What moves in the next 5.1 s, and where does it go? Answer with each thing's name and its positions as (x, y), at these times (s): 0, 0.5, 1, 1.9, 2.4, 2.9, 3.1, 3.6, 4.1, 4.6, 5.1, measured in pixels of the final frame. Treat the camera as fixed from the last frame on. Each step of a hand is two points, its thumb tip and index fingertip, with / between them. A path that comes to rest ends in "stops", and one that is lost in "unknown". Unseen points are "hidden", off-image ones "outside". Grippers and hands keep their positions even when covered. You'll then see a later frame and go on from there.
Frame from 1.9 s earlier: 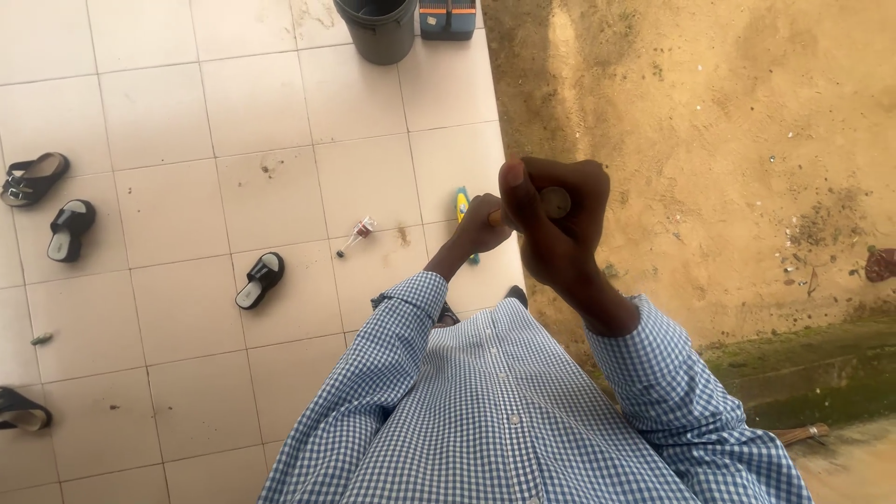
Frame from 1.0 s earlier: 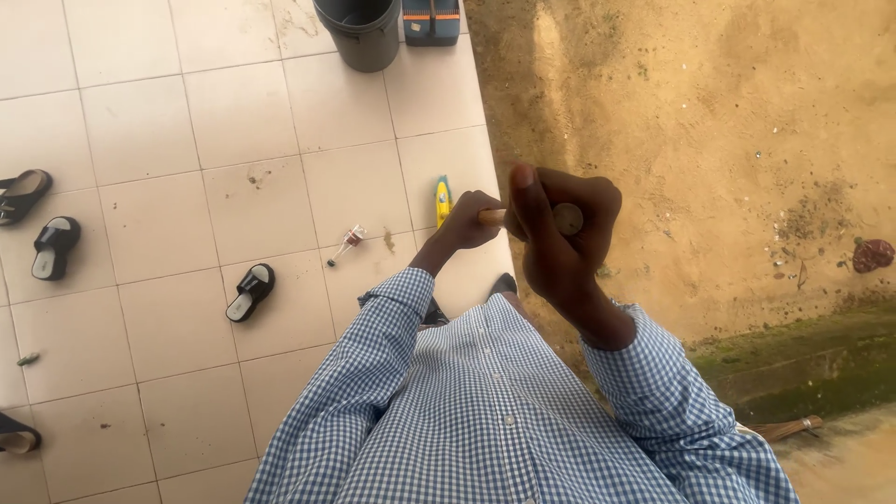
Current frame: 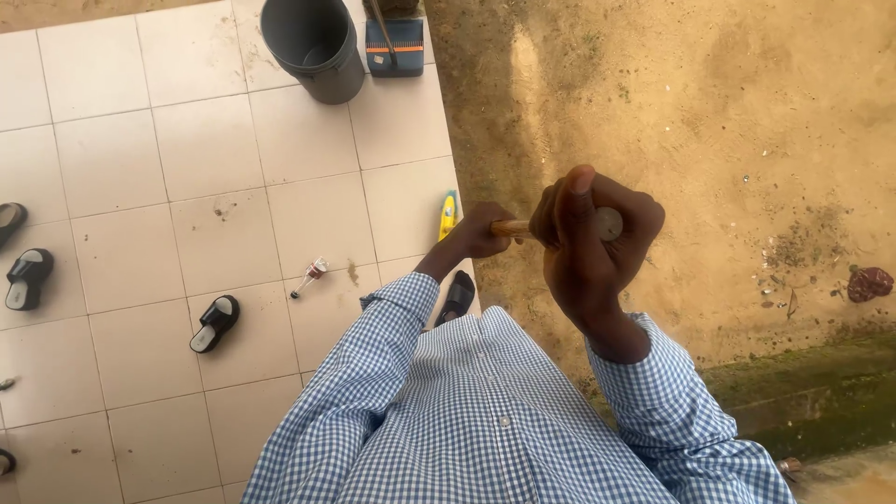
broom with wooden handle and yellow-blue head: (504, 228) (477, 211) (488, 213) (279, 231) (333, 226) (265, 227) (262, 228) (379, 190) (405, 136) (502, 88) (436, 91)
left hand: (506, 236)/(519, 239) (478, 226)/(489, 220) (494, 224)/(497, 222) (344, 230)/(349, 230) (401, 230)/(402, 229) (335, 226)/(338, 226) (328, 227)/(333, 227) (424, 205)/(430, 198) (419, 168)/(431, 165) (511, 130)/(518, 132) (438, 131)/(450, 129)
right hand: (585, 181)/(559, 236) (541, 159)/(526, 206) (553, 168)/(534, 173) (159, 198)/(223, 238) (207, 187)/(262, 235) (127, 190)/(203, 235) (124, 192)/(200, 240) (312, 123)/(338, 174) (413, 15)/(410, 61) outside/(541, 31) outside/(474, 9)

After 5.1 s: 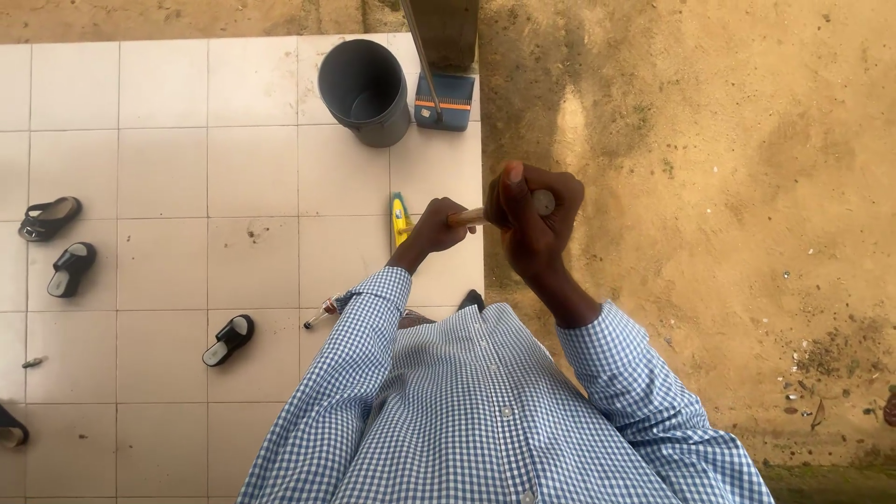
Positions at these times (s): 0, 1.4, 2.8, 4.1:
broom with wooden handle and yellow-blue head: (461, 218) (281, 151) (420, 103) (467, 56)
left hand: (463, 226)/(474, 227) (343, 182)/(352, 173) (461, 151)/(467, 151) (490, 114)/(500, 117)
right hand: (514, 173)/(499, 203) (151, 45)/(207, 113) outside/(389, 29) outside

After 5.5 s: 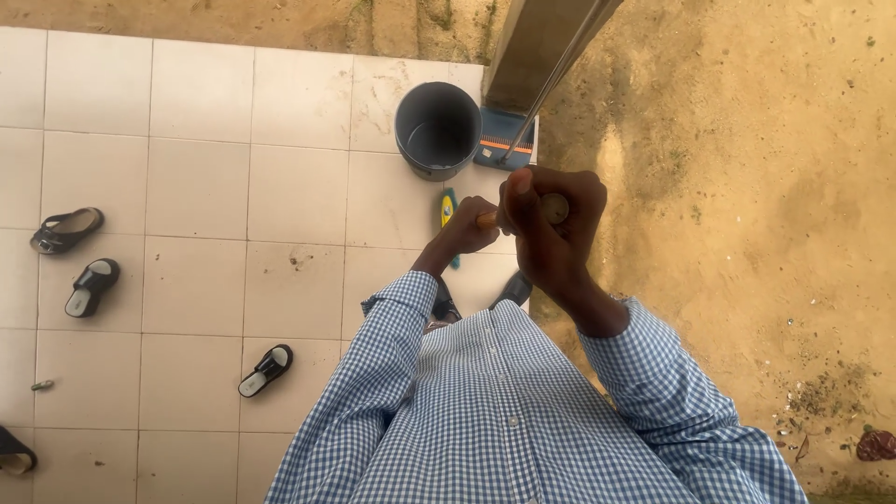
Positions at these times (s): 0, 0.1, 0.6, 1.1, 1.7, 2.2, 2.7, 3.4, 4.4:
broom with wooden handle and yellow-blue head: (486, 220) (469, 218) (463, 210) (467, 200) (413, 323) (402, 492) outside outside outside
left hand: (497, 230)/(508, 228) (481, 228)/(490, 224) (477, 218)/(484, 210) (478, 196)/(482, 191) (421, 319)/(424, 319) (408, 489)/(406, 494) outside outside outside
right hand: (522, 182)/(519, 225) (496, 182)/(499, 226) (496, 157)/(496, 206) (514, 148)/(528, 189) (391, 461)/(436, 418) outside outside outside outside

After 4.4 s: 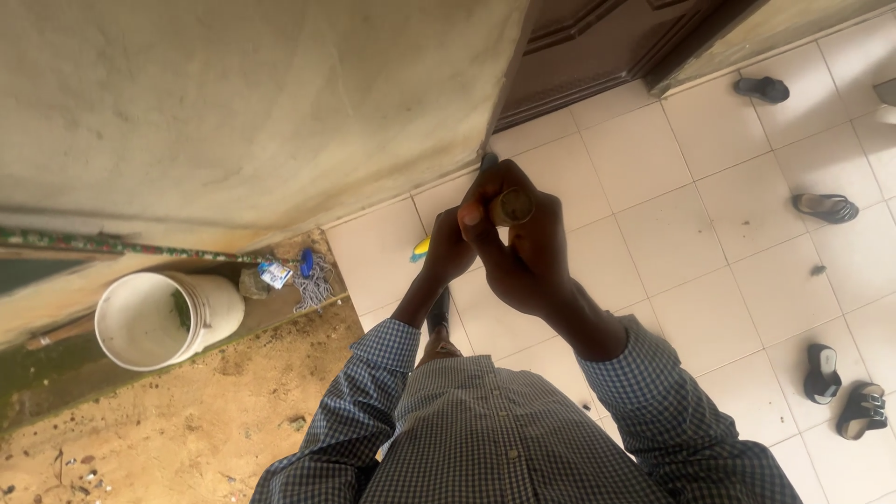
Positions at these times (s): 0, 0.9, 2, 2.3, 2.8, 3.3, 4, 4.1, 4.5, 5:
broom with wooden handle and yellow-blue head: (473, 231) (430, 130) (421, 116) (399, 116) stops
left hand: (486, 219)/(484, 224) (426, 107)/(390, 62) (403, 114)/(397, 101) (442, 128)/(443, 115) (517, 204)/(522, 197) (570, 312)/(574, 309) (603, 422)/(610, 422) (610, 452)/(617, 451) outside outside
right hand: (462, 209)/(472, 213) (392, 26)/(398, 14) (393, 62)/(416, 72) (443, 94)/(456, 105) (532, 194)/(538, 207) (590, 324)/(592, 338) (615, 461)/(606, 470) (624, 494)/(615, 503) outside outside

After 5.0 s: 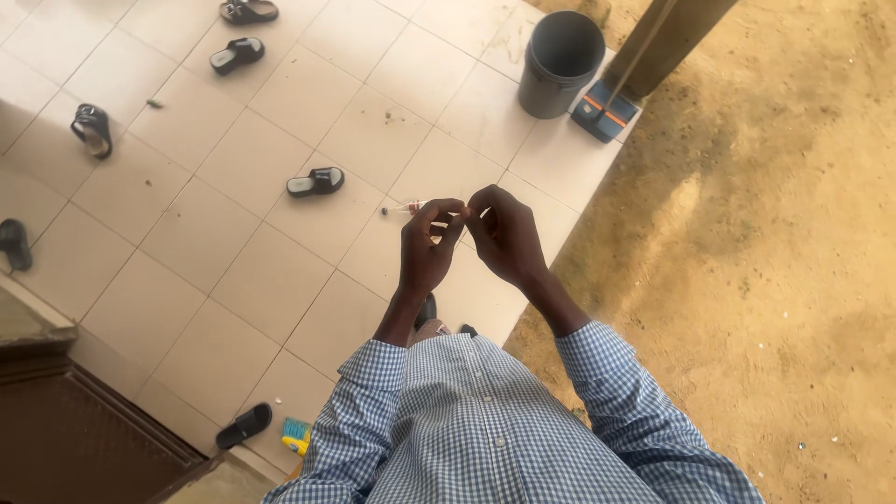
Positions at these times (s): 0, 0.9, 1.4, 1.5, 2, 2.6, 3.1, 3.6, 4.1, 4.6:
blue long-handled dustpan: (608, 106) (608, 106) (608, 106) (608, 106) (608, 106) (608, 106) outside outside outside outside
left hand: (463, 215)/(463, 207) (559, 63)/(560, 61) (582, 24)/(583, 24) (589, 18)/(590, 15) outside outside outside outside outside outside
right hand: (463, 212)/(473, 213) (554, 65)/(563, 63) (580, 16)/(587, 17) (592, 1)/(601, 3) outside outside outside outside outside outside

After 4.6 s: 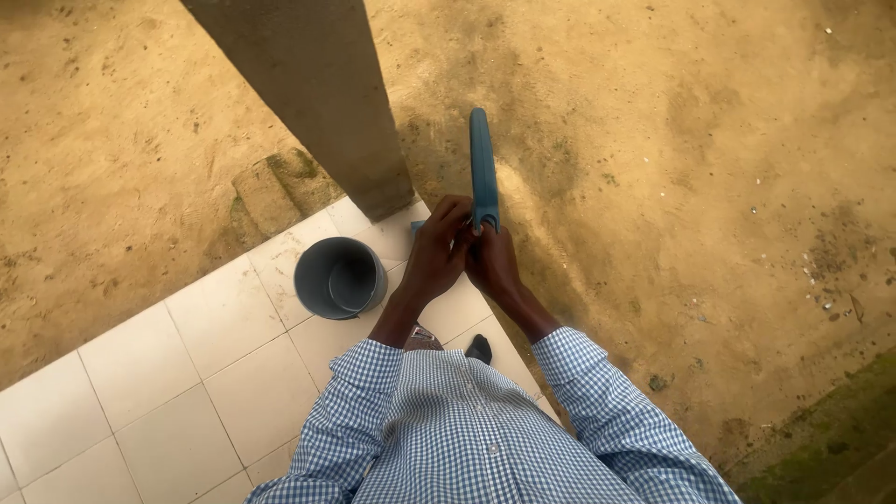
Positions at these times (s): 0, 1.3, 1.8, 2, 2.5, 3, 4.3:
blue long-handled dustpan: (484, 210) (661, 389) outside outside outside outside outside
left hand: (477, 228)/(481, 211) (635, 381)/(676, 398) outside outside outside outside outside
right hand: (464, 236)/(468, 235) (612, 363)/(620, 365) (665, 446)/(677, 453) (682, 488)/(685, 489) outside outside outside

